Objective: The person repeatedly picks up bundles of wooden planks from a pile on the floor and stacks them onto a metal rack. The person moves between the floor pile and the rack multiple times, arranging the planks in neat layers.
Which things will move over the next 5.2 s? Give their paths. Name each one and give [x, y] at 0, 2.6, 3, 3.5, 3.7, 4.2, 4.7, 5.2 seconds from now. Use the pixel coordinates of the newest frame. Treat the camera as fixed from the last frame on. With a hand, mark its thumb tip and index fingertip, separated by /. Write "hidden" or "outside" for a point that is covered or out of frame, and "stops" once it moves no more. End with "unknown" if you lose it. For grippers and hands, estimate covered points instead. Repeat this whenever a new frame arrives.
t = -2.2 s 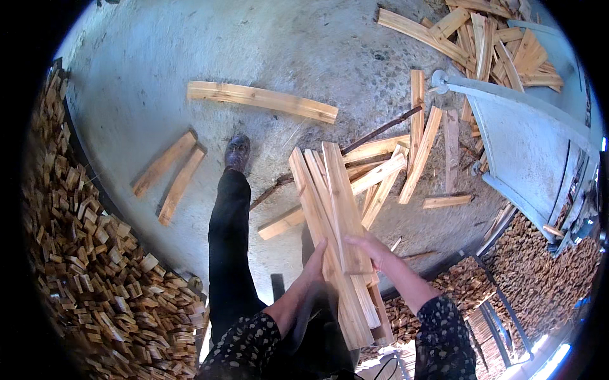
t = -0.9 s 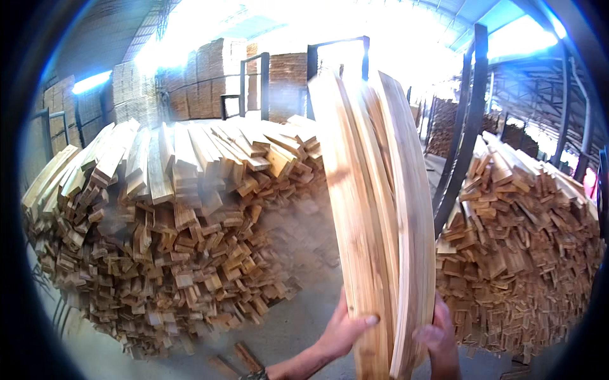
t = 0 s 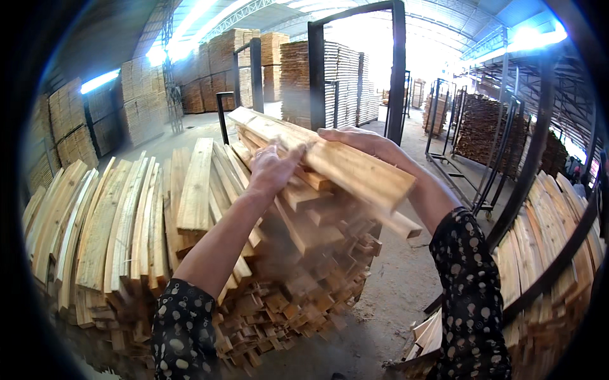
bundle of wooden planks: [314, 163] [294, 195] [294, 195] hidden hidden hidden hidden hidden
single wooden plank: hidden [459, 363] outside outside outside [384, 322] [126, 354] [126, 354]
single wooden plank: hidden hidden outside outside outside [376, 317] [120, 356] [120, 356]
right hand: [319, 142]/[322, 130] outside/[534, 366] outside outside outside [380, 321]/[383, 314] [368, 362]/[366, 359] outside

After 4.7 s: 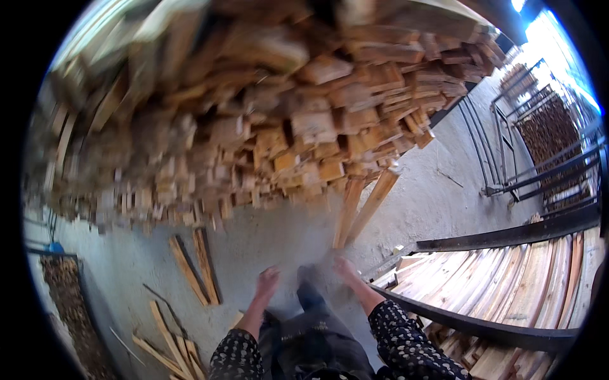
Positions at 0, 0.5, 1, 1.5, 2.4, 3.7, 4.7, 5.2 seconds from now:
bundle of wooden planks: [171, 347] [171, 347] [171, 347] [171, 347] [171, 347] [188, 352] [198, 353] [199, 351]
left hand: [277, 274]/[276, 267] [251, 365]/[251, 361] [235, 379]/[235, 375] outside outside [191, 363]/[179, 357] [203, 356]/[207, 350] [200, 357]/[203, 348]
right hand: [334, 266]/[334, 260] [268, 319]/[266, 312] [209, 346]/[208, 343] [199, 355]/[199, 351] [170, 346]/[163, 351] [164, 339]/[161, 340] [179, 366]/[177, 362] [175, 349]/[180, 341]

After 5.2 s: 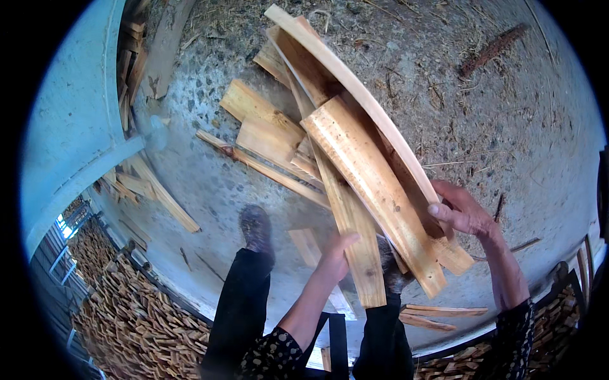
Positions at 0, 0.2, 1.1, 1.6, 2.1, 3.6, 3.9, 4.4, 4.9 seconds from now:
bundle of wooden planks: [360, 166] [368, 159] [356, 181] [365, 197] [381, 222] [361, 359] outside hidden hidden
left hand: [347, 228]/[361, 220] [327, 216]/[354, 206] [335, 224]/[346, 218] [340, 223]/[353, 212] [351, 229]/[358, 211] outside/[337, 365] outside unknown
right hand: [434, 204]/[428, 189] [444, 186]/[435, 186] [428, 192]/[416, 200] [409, 208]/[410, 207] [422, 213]/[413, 201] outside/[390, 359] outside unknown

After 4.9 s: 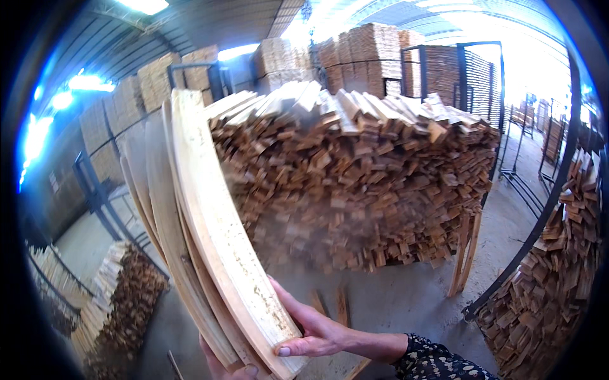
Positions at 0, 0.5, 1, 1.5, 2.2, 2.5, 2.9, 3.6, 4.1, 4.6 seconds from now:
bundle of wooden planks: [214, 242] [407, 110] [425, 113] [420, 106] [438, 111] [438, 111] [465, 122] [428, 129] [458, 112] [452, 107]
single wooden plank: hidden hidden [423, 116] [423, 111] [523, 142] [535, 179] [486, 275] [468, 238] [482, 197] hidden
left hand: [247, 364]/[210, 332] [418, 129]/[382, 113] [423, 128]/[412, 119] [418, 144]/[417, 126] [406, 123]/[405, 123] [446, 136]/[443, 126] [463, 139]/[463, 129] [427, 136]/[427, 122] [462, 138]/[459, 126] [458, 131]/[449, 119]
right hand: [282, 353]/[266, 279] [429, 126]/[419, 116] [456, 131]/[455, 127] [430, 135]/[430, 122] [542, 194]/[538, 188] [541, 243]/[538, 240] [496, 279]/[498, 279] [459, 243]/[461, 247] [481, 184]/[480, 181] [464, 132]/[464, 129]

